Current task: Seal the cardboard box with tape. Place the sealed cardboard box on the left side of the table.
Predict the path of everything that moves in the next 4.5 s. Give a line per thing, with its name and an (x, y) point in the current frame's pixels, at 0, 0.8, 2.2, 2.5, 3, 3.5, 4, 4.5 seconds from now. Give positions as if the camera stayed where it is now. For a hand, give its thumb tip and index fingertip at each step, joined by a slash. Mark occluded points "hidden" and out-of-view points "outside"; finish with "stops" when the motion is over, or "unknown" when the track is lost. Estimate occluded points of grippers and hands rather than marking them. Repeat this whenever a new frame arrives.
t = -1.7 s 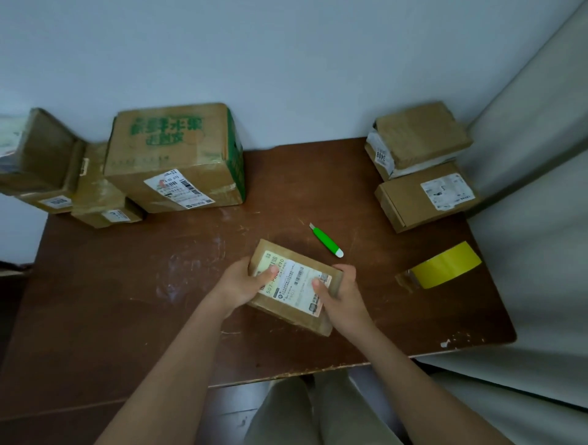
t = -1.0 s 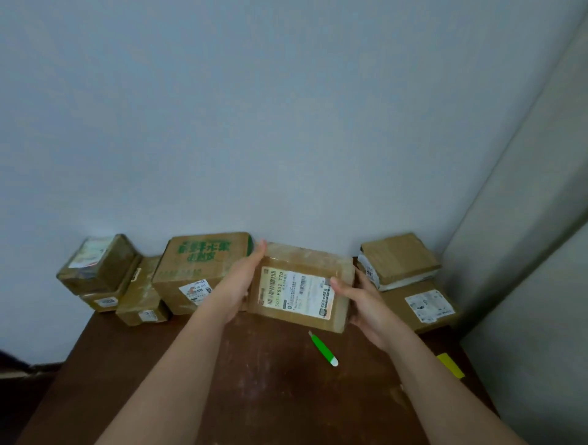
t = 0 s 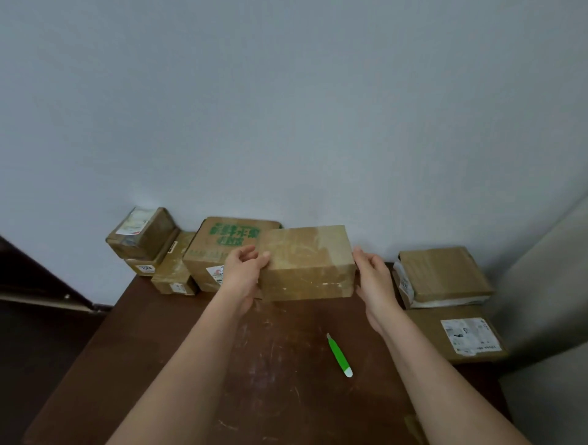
small cardboard box with white and pale green label: (305, 263) (236, 211) (164, 231) (166, 235) (177, 239) (171, 239) stops
left hand: (270, 252)/(258, 248) (188, 187)/(192, 200) (127, 222)/(133, 209) (139, 238)/(139, 219) (139, 235)/(138, 215) (148, 232)/(148, 215) (258, 252)/(259, 235) (373, 277)/(369, 263)
right hand: (353, 247)/(348, 254) (268, 199)/(262, 210) (128, 249)/(168, 253) (126, 251)/(162, 249) (138, 266)/(173, 246) (163, 260)/(187, 244) (315, 304)/(314, 295) (439, 320)/(432, 311)

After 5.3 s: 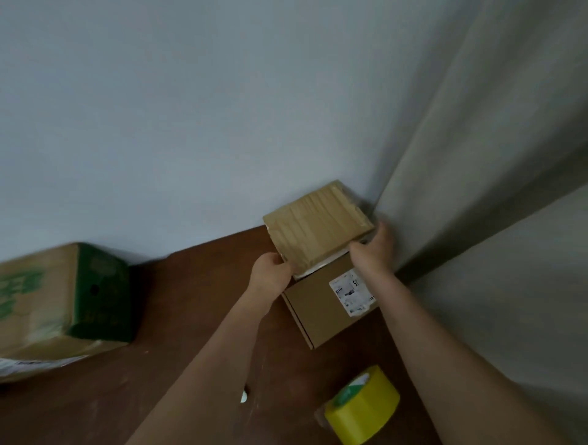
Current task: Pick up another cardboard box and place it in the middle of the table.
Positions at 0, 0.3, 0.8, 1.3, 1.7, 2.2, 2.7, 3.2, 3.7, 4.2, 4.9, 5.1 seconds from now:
cardboard box with white tape strip and torn hole: (318, 229) (312, 227) (259, 267) (206, 422) outside outside (206, 437) (190, 375) (143, 386) (162, 401) (202, 413) (213, 437)
left hand: (297, 261)/(295, 268) (293, 255)/(289, 245) (200, 293)/(209, 280) (74, 437)/outside (108, 441)/(129, 423) outside outside outside/(92, 415) outside/(95, 438) outside outside outside
right hand: (351, 245)/(378, 219) (350, 240)/(353, 219) (310, 266)/(320, 228) (263, 397)/(263, 369) (254, 414)/(248, 419) (251, 439)/(256, 391) (252, 381)/(245, 391) (247, 416)/(253, 398) outside (261, 410)/(228, 418) (269, 442)/(263, 435) outside/(271, 431)

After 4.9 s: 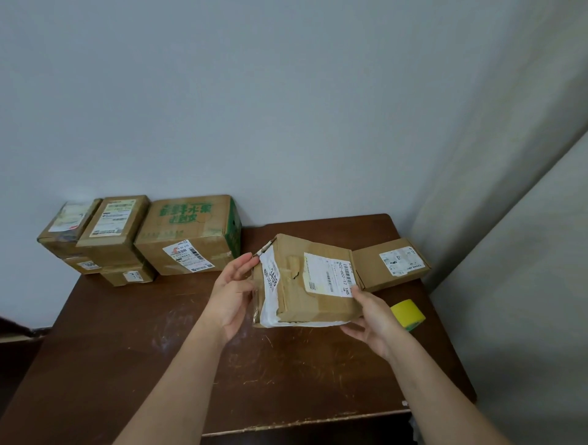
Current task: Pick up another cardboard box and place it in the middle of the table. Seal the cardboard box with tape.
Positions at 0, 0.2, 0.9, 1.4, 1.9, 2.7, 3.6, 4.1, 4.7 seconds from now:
cardboard box with white tape strip and torn hole: (306, 282) (305, 305) (290, 307) (276, 310) (233, 327) (279, 312) (276, 311) (281, 305) (279, 306)
left hand: (256, 285)/(253, 256) (253, 279)/(258, 278) (253, 307)/(245, 277) (226, 325)/(236, 314) (214, 328)/(211, 354) (281, 329)/(263, 303) (279, 338)/(275, 337) (270, 323)/(275, 311) (352, 337)/(354, 330)
right hand: (350, 289)/(344, 292) (346, 305)/(344, 301) (339, 324)/(332, 307) (325, 277)/(316, 268) (298, 320)/(296, 306) (320, 320)/(310, 309) (289, 334)/(290, 329) (340, 316)/(329, 304) (398, 314)/(418, 323)

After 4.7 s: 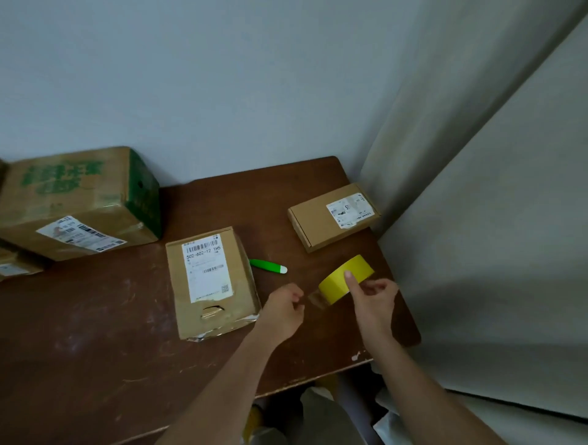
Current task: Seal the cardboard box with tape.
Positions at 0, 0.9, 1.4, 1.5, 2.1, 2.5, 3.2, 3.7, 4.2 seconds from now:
yellow roll of packing tape: (345, 280) (365, 253) (364, 249) (359, 249) (268, 274) (253, 267) (262, 279) (282, 287) (275, 298)
left hand: (299, 304)/(301, 295) (333, 276)/(332, 274) (301, 276)/(301, 273) (286, 279)/(286, 274) (171, 281)/(172, 260) (158, 280)/(158, 258) (168, 300)/(166, 296) (162, 312)/(161, 306) (146, 324)/(151, 322)
right hand: (346, 274)/(367, 280) (349, 247)/(358, 238) (341, 252)/(368, 221) (330, 255)/(359, 221) (202, 313)/(264, 244) (198, 300)/(225, 244) (213, 294)/(242, 249) (244, 283)/(297, 255) (232, 297)/(287, 265)

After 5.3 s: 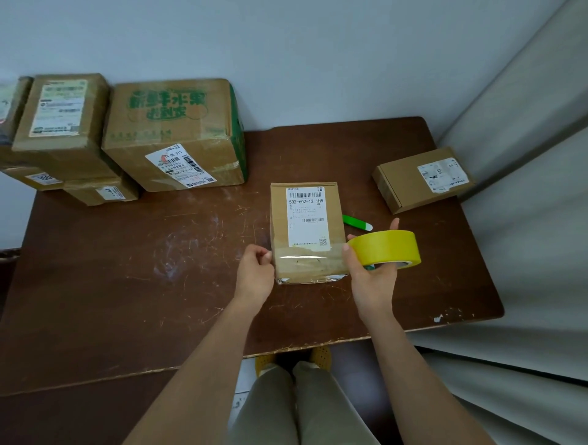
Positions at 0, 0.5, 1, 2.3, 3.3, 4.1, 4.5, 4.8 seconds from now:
cardboard box with white tape strip and torn hole: (308, 232) (308, 232) (304, 234) (302, 231) (306, 224) (290, 235) (294, 236) (295, 235)
yellow roll of packing tape: (384, 250) (384, 250) (381, 250) (380, 248) (383, 224) (357, 232) (362, 220) (372, 219)
left hand: (264, 253)/(269, 254) (268, 253)/(262, 244) (258, 219)/(265, 226) (344, 214)/(298, 177) (322, 197)/(280, 159) (290, 206)/(255, 198) stops
right hand: (344, 247)/(398, 221) (345, 244)/(391, 218) (343, 246)/(376, 219) (375, 229)/(376, 220) (368, 209)/(390, 182) (319, 230)/(354, 185) (338, 208)/(356, 181) (350, 209)/(363, 191)

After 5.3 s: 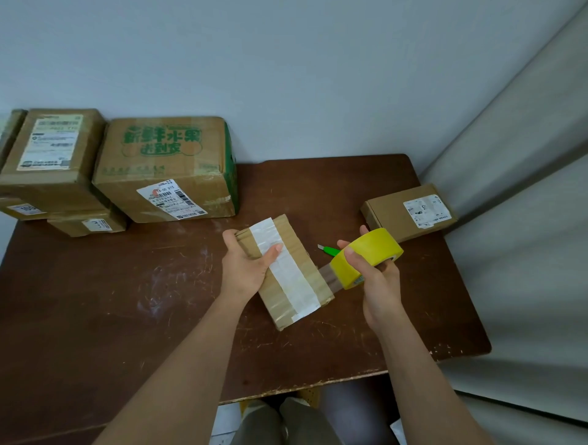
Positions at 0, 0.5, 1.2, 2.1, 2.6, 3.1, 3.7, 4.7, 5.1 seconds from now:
cardboard box with white tape strip and torn hole: (285, 272) (284, 271) (282, 266) (284, 266) (309, 260) (306, 263) (309, 268) stops
yellow roll of packing tape: (367, 258) (355, 268) (355, 272) (353, 277) (359, 272) (353, 278) (389, 259) (391, 249) (384, 259)
left hand: (281, 242)/(246, 232) (281, 243)/(247, 232) (302, 264)/(269, 242) (311, 248)/(268, 222) (301, 256)/(265, 230) (301, 251)/(267, 242) (293, 254)/(262, 237) (292, 254)/(253, 233) (295, 256)/(247, 229)
right hand: (344, 249)/(362, 226) (324, 275)/(356, 240) (323, 277)/(359, 248) (323, 282)/(335, 266) (343, 265)/(358, 231) (328, 275)/(356, 240) (358, 262)/(392, 228) (358, 260)/(388, 224) (353, 267)/(384, 237)

